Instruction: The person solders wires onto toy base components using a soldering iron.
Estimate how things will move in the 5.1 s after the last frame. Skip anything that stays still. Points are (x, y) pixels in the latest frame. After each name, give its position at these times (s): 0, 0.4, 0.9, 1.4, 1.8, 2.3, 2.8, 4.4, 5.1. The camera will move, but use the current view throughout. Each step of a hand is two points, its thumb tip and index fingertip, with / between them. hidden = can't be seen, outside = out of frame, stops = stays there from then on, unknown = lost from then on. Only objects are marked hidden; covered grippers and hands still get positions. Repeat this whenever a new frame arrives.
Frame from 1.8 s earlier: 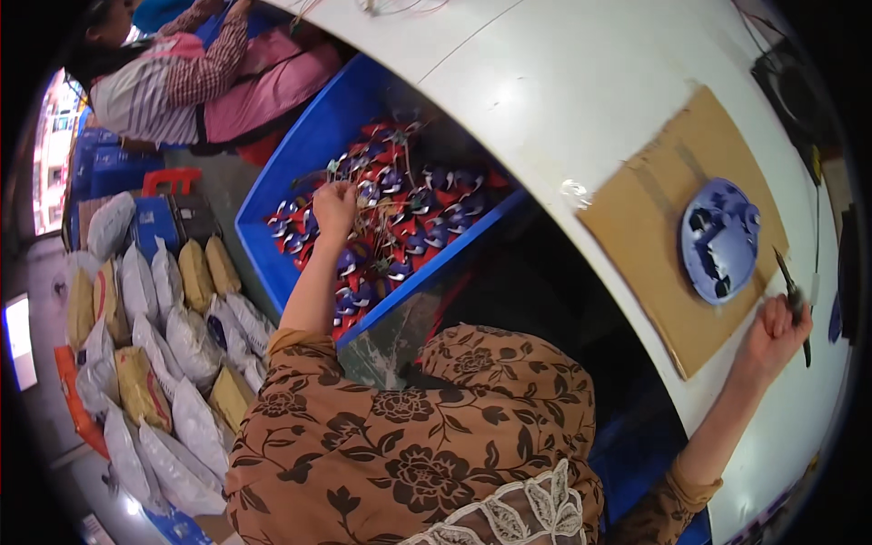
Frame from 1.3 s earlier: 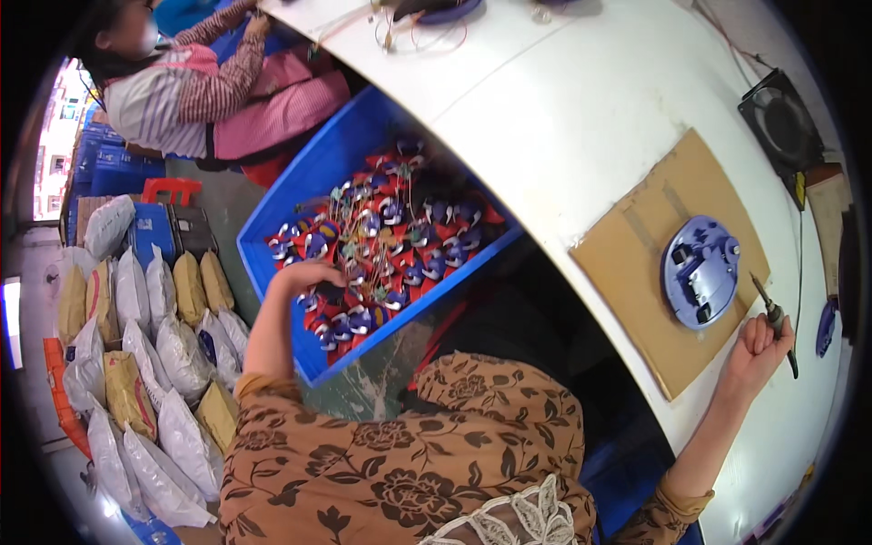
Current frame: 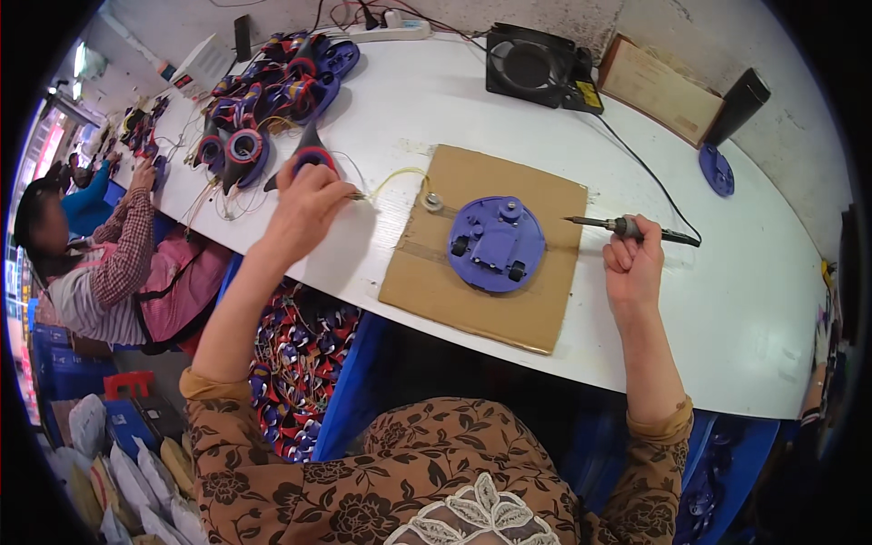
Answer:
soldering iron: (629, 228) (629, 229) (630, 227) (628, 233) (616, 229) (596, 227) stops
black and red toy shell with wires: (308, 161) (305, 192) (305, 184) stops
left hand: (342, 204)/(351, 198) (368, 236)/(374, 207) (324, 134)/(330, 129) (370, 86)/(359, 90) (476, 170)/(474, 170) (489, 237)/(486, 237) (494, 244)/(488, 244) unknown
right hand: (641, 216)/(630, 224) (640, 218)/(631, 227) (640, 217)/(631, 226) (640, 223)/(632, 231) (627, 216)/(617, 226) (611, 216)/(600, 226) stops

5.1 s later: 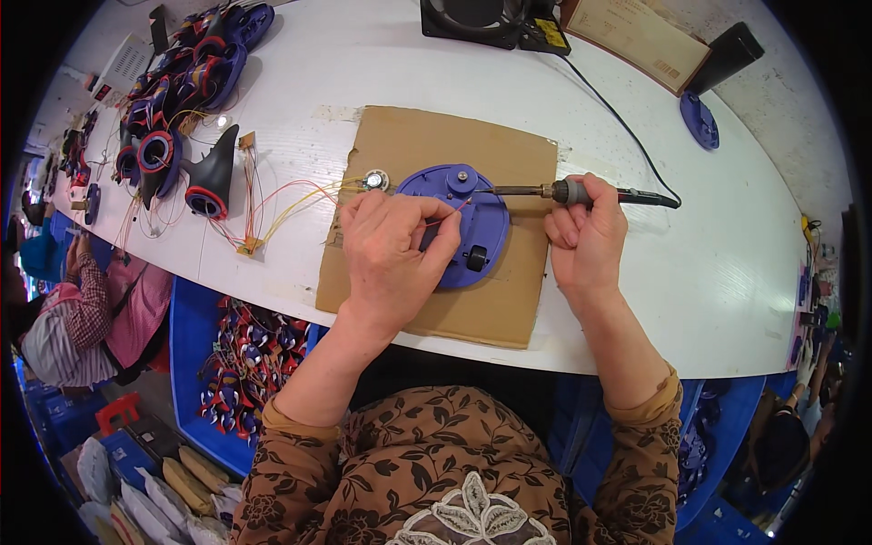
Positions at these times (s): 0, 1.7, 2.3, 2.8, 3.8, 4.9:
soldering iron: (572, 192) (535, 168) (551, 219) (534, 227) (535, 225) (561, 213)
left hand: (447, 219)/(444, 222) (101, 88)/(127, 62) (329, 224)/(352, 263) (380, 271)/(375, 246) (414, 283)/(417, 280) (412, 280)/(405, 277)
right hand: (591, 176)/(576, 190) (516, 186)/(528, 163) (572, 199)/(560, 209) (556, 205)/(547, 214) (560, 203)/(547, 214) (585, 193)/(569, 206)

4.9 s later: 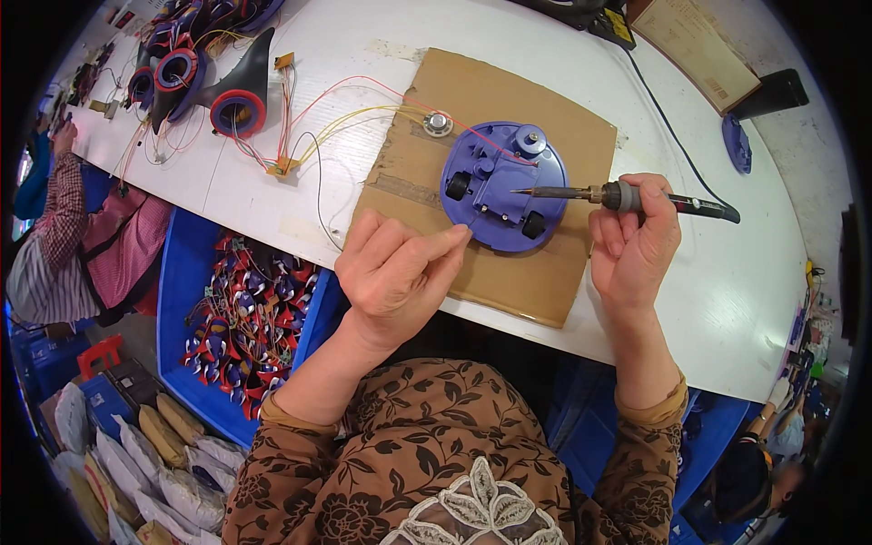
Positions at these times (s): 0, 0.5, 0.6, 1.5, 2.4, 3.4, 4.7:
soldering iron: (624, 196) (676, 185) (680, 187) (667, 180) (647, 179) hidden (599, 137)
purple wheeled toy base: (503, 187) (503, 187) (525, 186) (342, 73) (220, 59) hidden hidden
purple wheeled toy base: (737, 143) (737, 143) (737, 143) (737, 143) (737, 143) (722, 132) (697, 377)
black and red toy shell with wires: (241, 93) (241, 93) (241, 93) (228, 67) (202, 49) hidden hidden
left hand: (464, 235)/(466, 229) (533, 204)/(562, 141) (552, 220)/(586, 131) (271, 71)/(223, 59) (248, 64)/(185, 48) (711, 165)/(728, 141) (681, 397)/(722, 358)
right hand: (651, 182)/(633, 191) (703, 182)/(678, 177) (705, 181)/(683, 178) (686, 172)/(673, 175) (662, 167)/(651, 176) (595, 145)/(587, 122) (603, 126)/(581, 144)

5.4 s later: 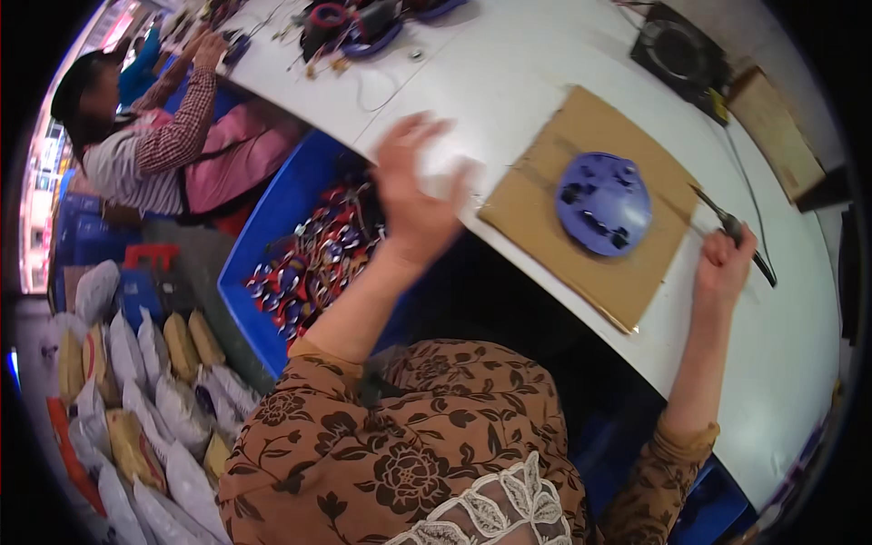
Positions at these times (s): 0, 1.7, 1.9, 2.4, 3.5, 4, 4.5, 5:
soldering iron: (733, 229) (709, 216) (723, 224) (726, 228) (688, 234) (668, 236) stops
black and red toy shell with wires: hidden hidden (485, 38) (448, 60) (438, 68) stops
left hand: (470, 163)/(445, 124) (260, 138)/(259, 105) (491, 88)/(517, 69) (440, 91)/(447, 97) (559, 189)/(570, 181) (547, 219)/(555, 212) stops
right hand: (743, 222)/(736, 236) (694, 210)/(694, 212) (736, 222)/(730, 240) (736, 225)/(730, 231) (705, 226)/(696, 233) (690, 228)/(680, 233) stops

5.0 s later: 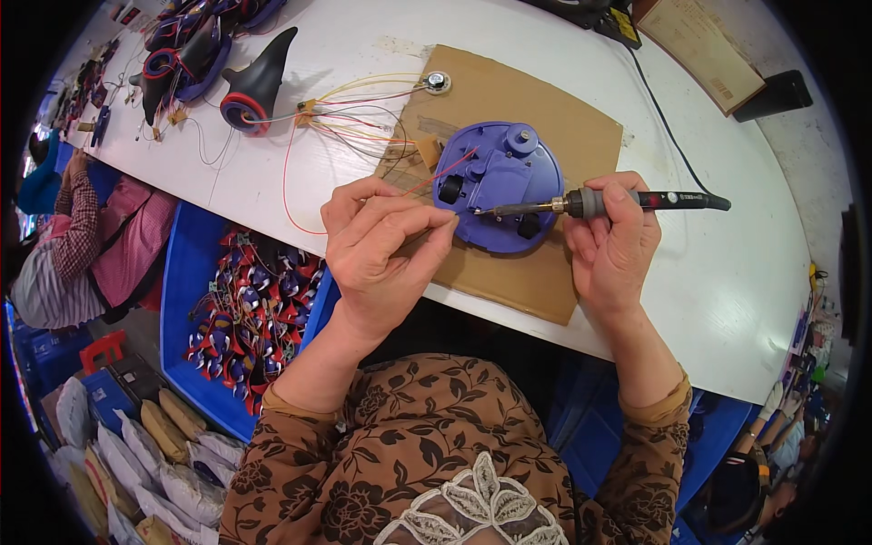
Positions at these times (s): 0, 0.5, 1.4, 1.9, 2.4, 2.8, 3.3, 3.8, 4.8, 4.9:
soldering iron: (589, 203) (589, 202) (588, 202) (587, 203) (589, 202) (615, 190) (649, 179) (616, 151) (641, 161) (640, 162)
left hand: (440, 223)/(441, 215) (440, 222)/(441, 217) (438, 222)/(435, 215) (440, 224)/(441, 218) (441, 226)/(442, 218) (440, 224)/(440, 220) (430, 212)/(430, 202) (389, 143)/(384, 127) (396, 86)/(392, 100) (399, 98)/(393, 104)

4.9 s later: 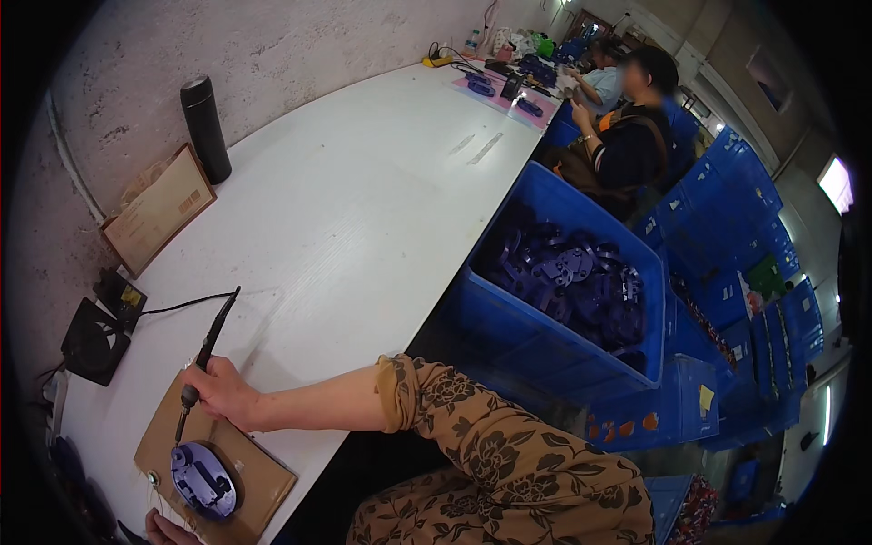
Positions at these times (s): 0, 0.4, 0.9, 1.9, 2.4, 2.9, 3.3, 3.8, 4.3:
soldering iron: (198, 373) (198, 373) (198, 374) (206, 366) (210, 362) (200, 379) (210, 356) (264, 278) (244, 309)
left hand: (154, 517)/(160, 514) (166, 539)/(170, 526) (162, 537)/(164, 526) (172, 529)/(172, 530) (184, 528)/(182, 525) (196, 539)/(196, 538) stops

